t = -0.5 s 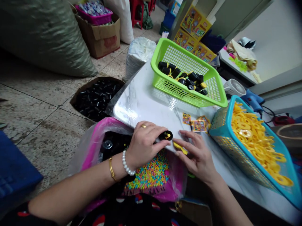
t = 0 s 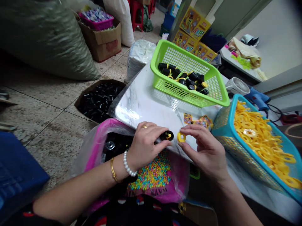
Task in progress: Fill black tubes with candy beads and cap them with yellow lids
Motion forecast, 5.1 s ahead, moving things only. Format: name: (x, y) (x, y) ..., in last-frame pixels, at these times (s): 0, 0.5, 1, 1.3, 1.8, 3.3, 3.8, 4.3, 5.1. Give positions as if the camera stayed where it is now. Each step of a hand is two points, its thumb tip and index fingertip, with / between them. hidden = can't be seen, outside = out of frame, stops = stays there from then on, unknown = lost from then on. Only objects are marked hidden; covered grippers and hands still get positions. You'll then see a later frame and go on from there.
yellow flip lid: (181, 137) (168, 136) (166, 135) (170, 139) (170, 137) hidden hidden hidden hidden
yellow flip lid: hidden hidden hidden hidden hidden hidden (150, 186) (134, 191) (134, 191)
left hand: (172, 142)/(170, 131) (165, 139)/(168, 132) (164, 139)/(167, 134) (167, 132)/(165, 137) (171, 141)/(173, 128) (155, 162)/(157, 166) (156, 157)/(159, 155) (158, 155)/(161, 155) (159, 178)/(166, 164)
right hand: (181, 142)/(181, 132) (170, 140)/(166, 131) (170, 140)/(166, 135) (170, 140)/(167, 133) (178, 154)/(181, 127) (235, 124)/(242, 133) (152, 181)/(147, 176) (131, 170)/(134, 166) (155, 172)/(154, 164)

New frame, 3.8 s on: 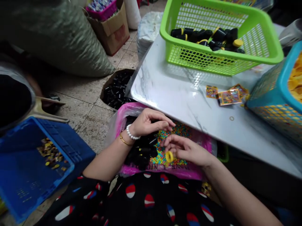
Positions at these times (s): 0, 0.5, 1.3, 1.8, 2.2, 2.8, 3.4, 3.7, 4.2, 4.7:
black plastic tube: hidden hidden hidden (178, 119) (168, 106) (174, 108) (171, 111) (170, 107) (172, 111) (169, 114)
yellow flip lid: (169, 157) (155, 161) (155, 161) (155, 161) (162, 156) (186, 108) (178, 108) (176, 104) (177, 108) (175, 109)
left hand: (172, 126)/(175, 127) (175, 127)/(178, 128) (176, 147)/(184, 136) (179, 125)/(188, 107) (175, 112)/(176, 99) (181, 114)/(180, 102) (180, 114)/(179, 104) (181, 110)/(179, 103) (184, 114)/(181, 101) (182, 115)/(180, 103)
right hand: (170, 151)/(165, 148) (151, 144)/(153, 141) (174, 146)/(172, 139) (171, 151)/(168, 148) (163, 154)/(154, 149) (191, 110)/(187, 104) (177, 105)/(182, 107) (175, 104)/(182, 106) (175, 105)/(181, 107) (171, 108)/(178, 106)

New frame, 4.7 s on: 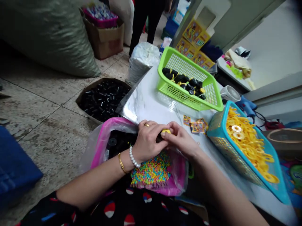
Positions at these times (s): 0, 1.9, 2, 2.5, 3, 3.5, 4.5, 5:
black plastic tube: hidden hidden hidden hidden (158, 159) (158, 166) (165, 131) (161, 131)
yellow flip lid: hidden hidden (161, 170) (164, 168) (167, 167) (168, 169) (178, 130) (166, 130)
left hand: (170, 138)/(170, 129) (159, 148)/(162, 145) (161, 148)/(165, 145) (162, 146)/(165, 145) (159, 144)/(162, 139) (161, 150)/(165, 143) (169, 135)/(169, 126) (169, 135)/(167, 128)

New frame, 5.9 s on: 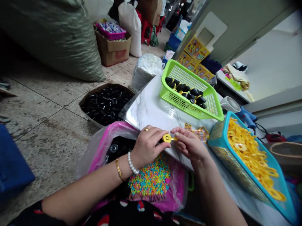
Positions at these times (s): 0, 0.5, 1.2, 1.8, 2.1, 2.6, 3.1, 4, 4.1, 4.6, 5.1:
black plastic tube: (161, 140) (163, 137) (163, 138) (175, 130) (203, 97) hidden hidden hidden hidden hidden hidden
yellow flip lid: (168, 138) (168, 141) (169, 141) (167, 130) (200, 101) (188, 94) stops
yellow flip lid: hidden hidden hidden hidden hidden hidden hidden hidden hidden (164, 176) (171, 166)
left hand: (173, 145)/(170, 133) (172, 144)/(170, 131) (171, 143)/(169, 131) (165, 140)/(169, 127) (165, 141)/(170, 127) (163, 149)/(167, 157) (154, 148)/(154, 153) (163, 152)/(160, 157) (163, 153)/(160, 158) (163, 153)/(160, 159) (164, 155)/(163, 161)
right hand: (177, 133)/(173, 133) (176, 136)/(171, 134) (176, 134)/(174, 137) (165, 139)/(168, 136) (206, 107)/(207, 98) (231, 137)/(230, 138) unknown

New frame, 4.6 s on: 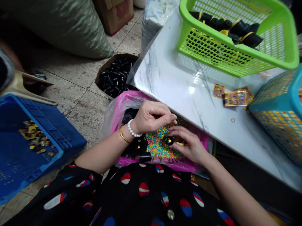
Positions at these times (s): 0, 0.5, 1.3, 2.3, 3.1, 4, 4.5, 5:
black plastic tube: (169, 141) (166, 144) (182, 100) (184, 99) (186, 100) (182, 104) (181, 104) (183, 101)
yellow flip lid: (180, 144) (188, 134) (206, 111) hidden (178, 140) (191, 102) (190, 103) (191, 99)
left hand: (178, 118)/(174, 126) (178, 121)/(177, 128) (191, 109)/(187, 97) (187, 105)/(189, 93) (186, 106)/(193, 94) (188, 110)/(189, 98) (189, 100)/(189, 102) (192, 107)/(193, 93)
right hand: (172, 143)/(169, 137) (169, 149)/(163, 144) (208, 113)/(201, 111) (169, 140)/(165, 138) (181, 139)/(179, 140) (189, 107)/(190, 98) (190, 107)/(187, 98) (200, 111)/(201, 93)

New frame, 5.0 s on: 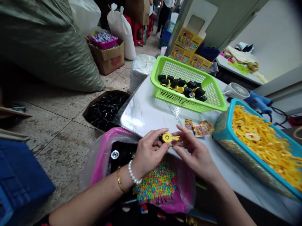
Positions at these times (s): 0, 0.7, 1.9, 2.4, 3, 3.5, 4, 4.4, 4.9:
black plastic tube: (162, 139) (163, 139) (164, 140) (163, 143) (163, 144) (171, 138) hidden hidden hidden
pink basket of candy beads: (142, 173) (142, 173) (142, 173) (142, 173) (142, 173) (142, 173) (142, 173) (142, 173) (160, 185)
left hand: (169, 145)/(168, 133) (168, 143)/(171, 133) (167, 146)/(172, 137) (170, 148)/(171, 139) (167, 147)/(171, 138) (165, 147)/(167, 136) (162, 155)/(162, 154) (170, 161)/(171, 156) (191, 188)/(197, 187)
right hand: (176, 147)/(174, 132) (174, 140)/(168, 132) (182, 133)/(168, 133) (166, 142)/(169, 138) (174, 131)/(167, 131) (164, 141)/(166, 131) (204, 167)/(199, 159) (193, 190)/(194, 177) (202, 215)/(203, 201)

